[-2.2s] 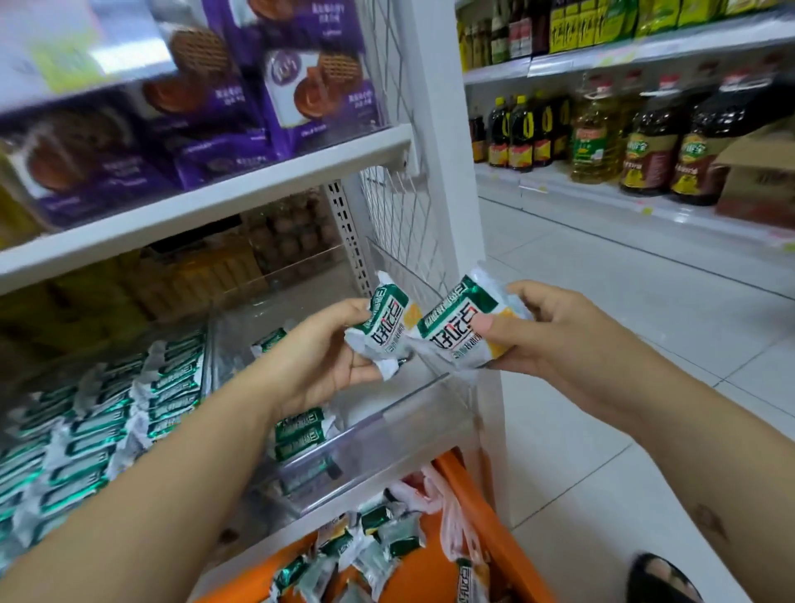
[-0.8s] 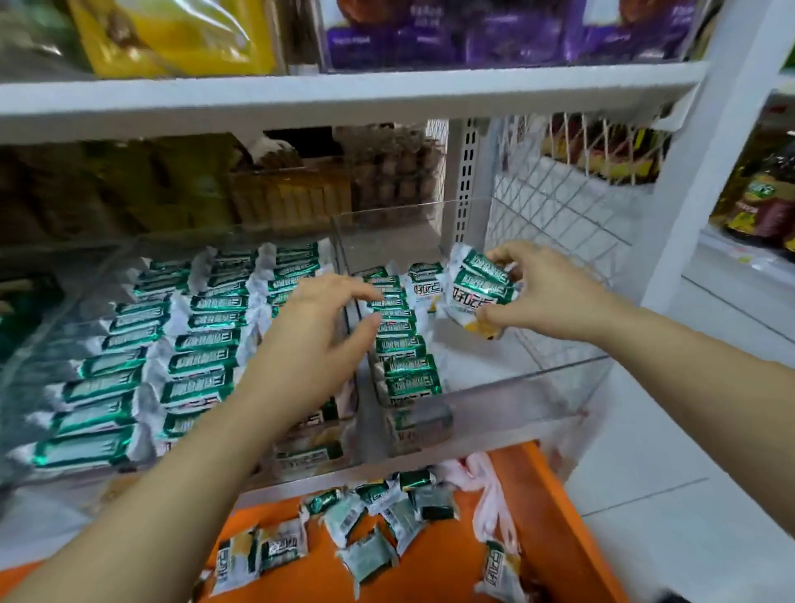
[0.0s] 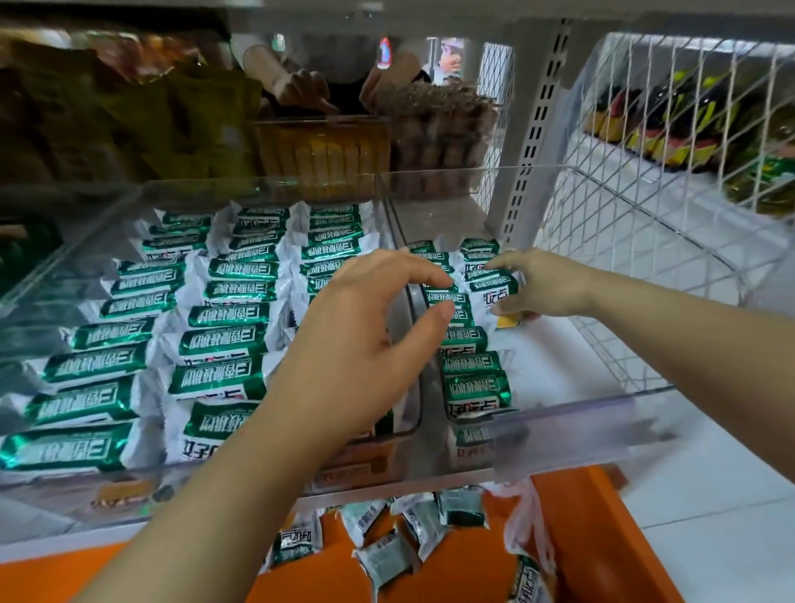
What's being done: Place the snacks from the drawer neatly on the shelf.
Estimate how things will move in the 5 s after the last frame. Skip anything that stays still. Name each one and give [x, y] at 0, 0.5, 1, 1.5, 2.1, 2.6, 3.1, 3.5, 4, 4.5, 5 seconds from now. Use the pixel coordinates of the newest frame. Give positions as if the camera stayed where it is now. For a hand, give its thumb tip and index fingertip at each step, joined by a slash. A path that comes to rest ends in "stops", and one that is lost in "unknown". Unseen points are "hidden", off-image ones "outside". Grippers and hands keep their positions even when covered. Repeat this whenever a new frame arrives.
small stack of green and white biscuit packets: [494, 291] [541, 325] [517, 310] [514, 308] [505, 302] [506, 309] [492, 294] [496, 293] [495, 292] [501, 296] [490, 295]
left hand: [455, 303]/[466, 281] [444, 344]/[453, 330] [413, 324]/[431, 298] [396, 329]/[423, 289] [400, 330]/[427, 289] stops
right hand: [490, 308]/[480, 266] [556, 371]/[536, 363] [524, 316]/[543, 271] [519, 325]/[524, 289] [503, 307]/[518, 274] [509, 324]/[527, 290] [496, 310]/[515, 276] [502, 317]/[516, 268] [497, 313]/[506, 279] [506, 316]/[508, 270] [498, 301]/[496, 268]

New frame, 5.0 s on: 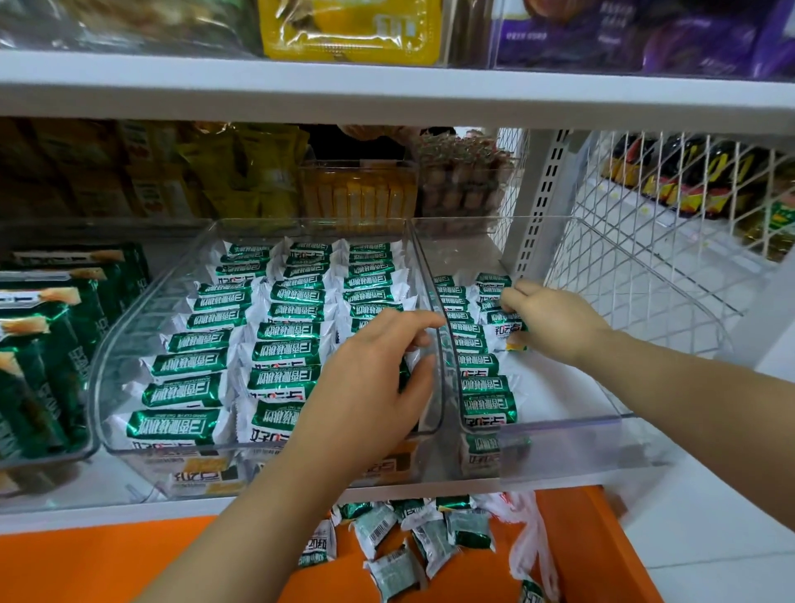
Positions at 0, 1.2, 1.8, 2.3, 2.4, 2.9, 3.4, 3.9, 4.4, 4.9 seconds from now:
bunch of green and white biscuit packets: [416, 532] [416, 532] [410, 531] [415, 574] [415, 601] outside outside outside outside outside
left hand: [429, 352]/[452, 317] [441, 470]/[460, 457] [357, 565]/[354, 492] outside/[395, 523] outside/[397, 550] outside/[410, 577] outside outside outside outside
right hand: [509, 332]/[507, 303] [553, 485]/[564, 481] [436, 558]/[448, 480] outside/[425, 520] outside/[424, 545] outside/[418, 570] outside/[429, 584] outside outside outside

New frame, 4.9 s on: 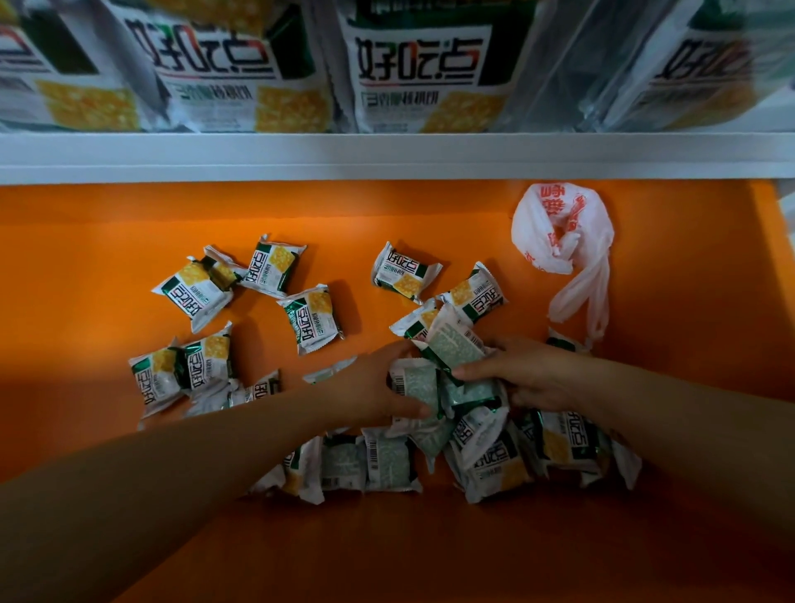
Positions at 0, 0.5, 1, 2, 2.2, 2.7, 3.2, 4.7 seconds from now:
bunch of green and white biscuit packets: [442, 379] [445, 393] [443, 394] [434, 363] [434, 354] [456, 311] outside outside
left hand: [437, 411]/[415, 340] [420, 414]/[412, 362] [425, 416]/[411, 357] [431, 391]/[398, 326] [428, 383]/[400, 315] [453, 379]/[421, 254] unknown
right hand: [447, 379]/[448, 356] [452, 385]/[459, 357] [469, 392]/[459, 374] [449, 405]/[438, 308] [451, 392]/[439, 299] [485, 391]/[485, 246] unknown

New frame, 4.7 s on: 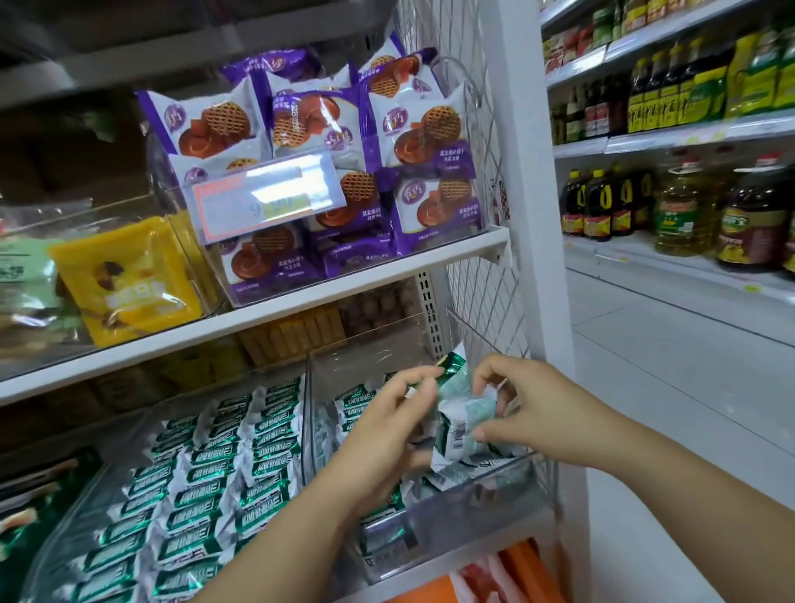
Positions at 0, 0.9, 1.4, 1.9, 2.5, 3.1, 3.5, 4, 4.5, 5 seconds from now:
pair of green and white biscuit packets: [457, 408] [466, 428] [490, 427] [486, 428] [468, 460] [421, 394] [407, 415] [415, 431] [411, 443] [414, 432]
left hand: [451, 381]/[457, 373] [464, 449]/[424, 344] [494, 460]/[477, 345] [490, 433]/[445, 332] [477, 492]/[457, 418] [340, 414]/[334, 377] [349, 444]/[353, 417] [345, 449]/[352, 426] stops
right hand: [467, 432]/[471, 397] [495, 428]/[501, 411] [494, 430]/[499, 379] [477, 462]/[485, 378] [463, 513]/[451, 414] [427, 419]/[416, 367] [421, 443]/[406, 399] [431, 457]/[411, 408] [415, 447]/[403, 419] [465, 420]/[442, 385]

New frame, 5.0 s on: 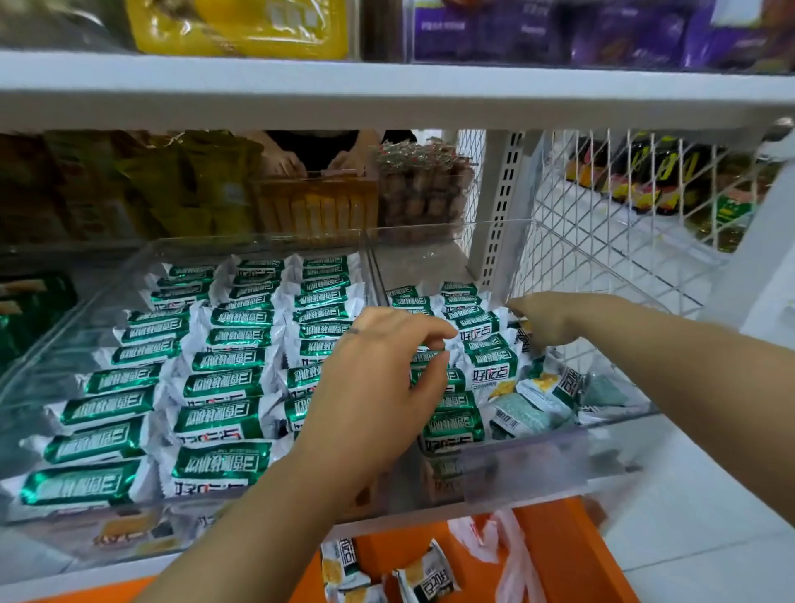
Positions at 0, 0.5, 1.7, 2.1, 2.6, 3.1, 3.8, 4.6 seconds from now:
green and white biscuit packet: [522, 329] [568, 286] outside outside [753, 345] [563, 386] [609, 405] [687, 392]
green and white biscuit packet: hidden hidden [628, 339] [666, 349] [664, 319] [536, 368] [575, 371] [629, 372]
left hand: [442, 352]/[457, 332] [435, 353]/[450, 332] [610, 340]/[582, 333] [640, 340]/[605, 344] [656, 358]/[610, 320] [528, 407]/[513, 363] [589, 393]/[579, 355] [608, 321]/[624, 330]
right hand: [530, 355]/[503, 311] [541, 319]/[585, 263] [713, 420]/[718, 358] [700, 406]/[717, 326] [685, 394]/[687, 309] [665, 424]/[634, 366] [682, 432]/[643, 376] [681, 395]/[643, 333]

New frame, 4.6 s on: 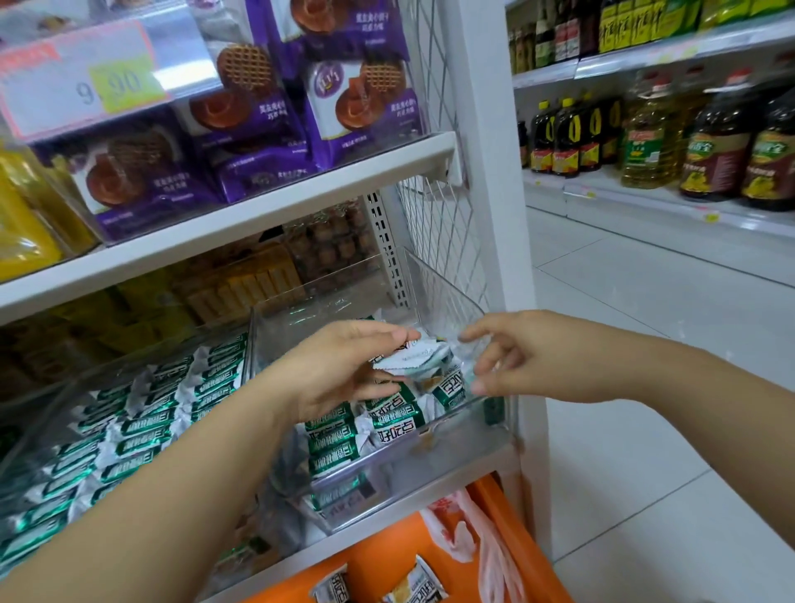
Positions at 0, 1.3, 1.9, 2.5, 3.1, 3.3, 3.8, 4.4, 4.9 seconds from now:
green and white biscuit packet: [412, 358] [401, 420] [410, 426] [410, 426] [410, 426] [410, 426] [410, 426] hidden hidden
green and white biscuit packet: [450, 388] [450, 388] [454, 382] [427, 323] [493, 315] [516, 300] [519, 302] [510, 312] [511, 312]
green and white biscuit packet: hidden [489, 389] [489, 389] [489, 389] [489, 389] [487, 389] [474, 365] [434, 422] [436, 429]
left hand: [409, 337]/[425, 340] [402, 405]/[401, 402] [453, 393]/[450, 343] [437, 340]/[426, 315] [431, 292]/[445, 321] [483, 366]/[467, 345] [454, 363]/[455, 359] [435, 409]/[422, 401] [427, 419]/[415, 431]
right hand: [460, 385]/[447, 335] [483, 374]/[464, 358] [499, 371]/[479, 353] [475, 363]/[456, 323] [487, 325]/[481, 314] [511, 321]/[506, 305] [510, 325]/[508, 302] [501, 336]/[499, 311] [502, 338]/[499, 311]

